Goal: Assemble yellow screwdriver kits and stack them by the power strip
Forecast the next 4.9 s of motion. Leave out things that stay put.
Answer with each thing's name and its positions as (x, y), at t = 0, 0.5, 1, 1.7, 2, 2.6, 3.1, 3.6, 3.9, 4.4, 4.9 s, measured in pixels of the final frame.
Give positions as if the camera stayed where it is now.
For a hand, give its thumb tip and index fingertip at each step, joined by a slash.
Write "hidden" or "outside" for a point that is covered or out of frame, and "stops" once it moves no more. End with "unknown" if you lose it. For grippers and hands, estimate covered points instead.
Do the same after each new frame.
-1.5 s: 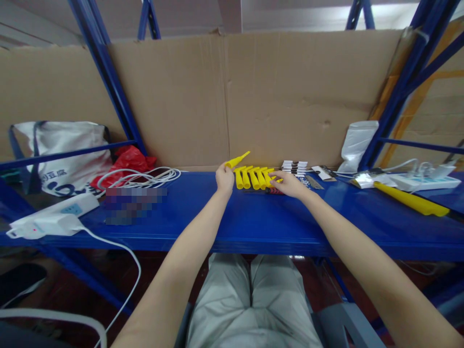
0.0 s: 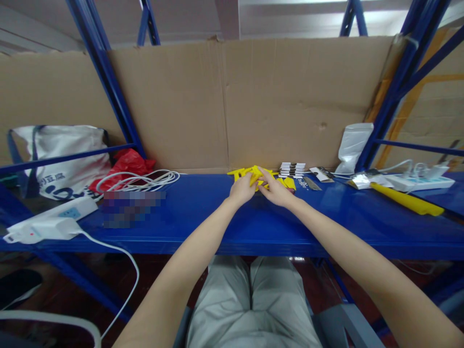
yellow scraper handle: (250, 181) (248, 183) (238, 190) (239, 191) (239, 191) (239, 191) (240, 191) stops
metal scraper blade: hidden hidden hidden (311, 182) (306, 176) (292, 160) (260, 181) (261, 178) (263, 177) (265, 176) (267, 178)
left hand: (255, 181)/(253, 177) (255, 184)/(252, 181) (253, 186)/(250, 183) (255, 188)/(252, 186) (256, 188)/(253, 186) (255, 188)/(252, 185) (255, 185)/(251, 181) (256, 185)/(254, 180) (257, 184)/(254, 179) (259, 185)/(257, 178) (259, 186)/(261, 176)
right hand: (259, 185)/(254, 168) (260, 182)/(257, 179) (300, 173)/(297, 175) (305, 182)/(318, 181) unknown

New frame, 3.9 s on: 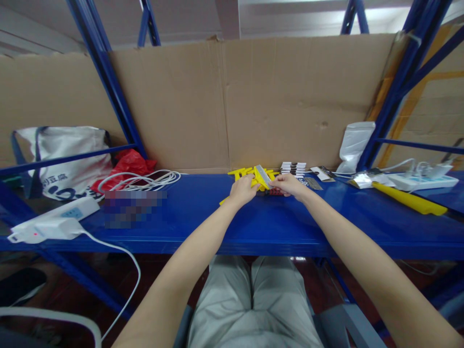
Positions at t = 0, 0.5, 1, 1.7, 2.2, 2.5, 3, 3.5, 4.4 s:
metal scraper blade: (264, 177) (266, 176) (268, 178) (276, 185) (278, 185) (279, 185) (267, 181) stops
yellow plastic clamp plate: hidden hidden hidden hidden hidden hidden (291, 182) (291, 182) (304, 168)
left hand: (258, 184)/(255, 179) (260, 184)/(258, 178) (259, 185)/(262, 175) (265, 189)/(273, 183) (268, 190)/(276, 182) (269, 189)/(278, 182) (259, 186)/(266, 179) stops
right hand: (268, 183)/(274, 185) (267, 181)/(272, 184) (263, 183)/(271, 184) (270, 179)/(274, 182) (271, 177)/(273, 177) (271, 175)/(274, 176) (298, 181)/(298, 183) (292, 185)/(297, 188) (307, 166)/(306, 168)

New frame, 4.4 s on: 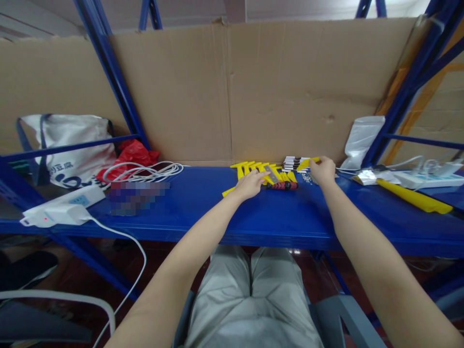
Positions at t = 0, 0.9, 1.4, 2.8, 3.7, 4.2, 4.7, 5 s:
yellow plastic clamp plate: (307, 163) (295, 161) (279, 169) (274, 179) (273, 179) stops
left hand: (262, 179)/(270, 172) (263, 180)/(269, 173) (264, 180)/(269, 173) (266, 182)/(269, 180) (264, 181)/(270, 174) (267, 186)/(272, 181) stops
right hand: (311, 161)/(310, 163) (294, 159)/(297, 159) (279, 164)/(283, 166) (272, 171)/(278, 170) (268, 179)/(273, 180) (297, 167)/(295, 171) unknown

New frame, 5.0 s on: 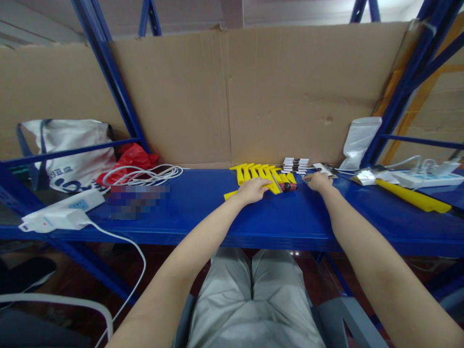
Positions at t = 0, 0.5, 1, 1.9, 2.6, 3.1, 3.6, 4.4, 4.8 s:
left hand: (267, 187)/(272, 183) (267, 188)/(272, 184) (267, 188)/(272, 183) (268, 188)/(272, 183) (272, 190)/(278, 185) (272, 190)/(279, 185) (267, 184)/(270, 182) (264, 185)/(269, 171) (261, 182)/(266, 168)
right hand: (307, 181)/(302, 178) (305, 182)/(299, 180) (302, 182)/(301, 184) (300, 176)/(299, 178) (275, 175)/(276, 178) (276, 177)/(276, 179) (274, 173)/(275, 173) (268, 177)/(276, 181) (273, 168)/(274, 174)

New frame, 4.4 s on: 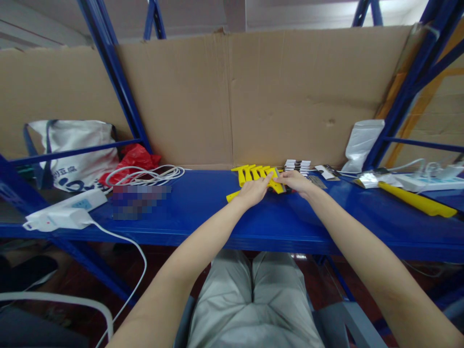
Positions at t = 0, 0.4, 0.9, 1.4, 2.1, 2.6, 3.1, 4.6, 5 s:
yellow scraper handle: (251, 189) (249, 188) (240, 180) (247, 192) stops
left hand: (265, 187)/(271, 172) (263, 184)/(268, 170) (246, 167)/(250, 164) (257, 180)/(257, 177) (262, 185)/(262, 183) (263, 185)/(262, 183) (263, 186)/(262, 183) (266, 182)/(263, 179) (265, 180)/(262, 177)
right hand: (270, 179)/(277, 183) (275, 170)/(276, 175) (311, 178)/(307, 177) (314, 182)/(310, 181) (313, 183)/(309, 184) (313, 183)/(311, 184) (311, 181)/(309, 179) (270, 175)/(273, 169) (269, 173)/(271, 167)

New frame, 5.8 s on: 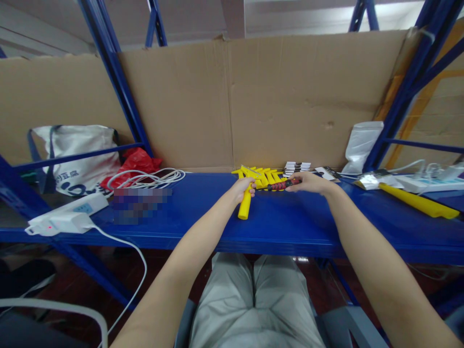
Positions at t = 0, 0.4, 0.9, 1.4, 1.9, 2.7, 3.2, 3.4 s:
red and black screwdriver: (288, 183) (296, 167) (305, 161) (305, 160) (306, 159) (303, 159) (299, 163) (296, 163)
right hand: (284, 190)/(287, 185) (295, 156)/(301, 161) (312, 145)/(306, 150) (312, 146)/(307, 150) (313, 145)/(309, 149) (310, 146)/(303, 150) (305, 148)/(310, 156) (305, 149)/(308, 157)

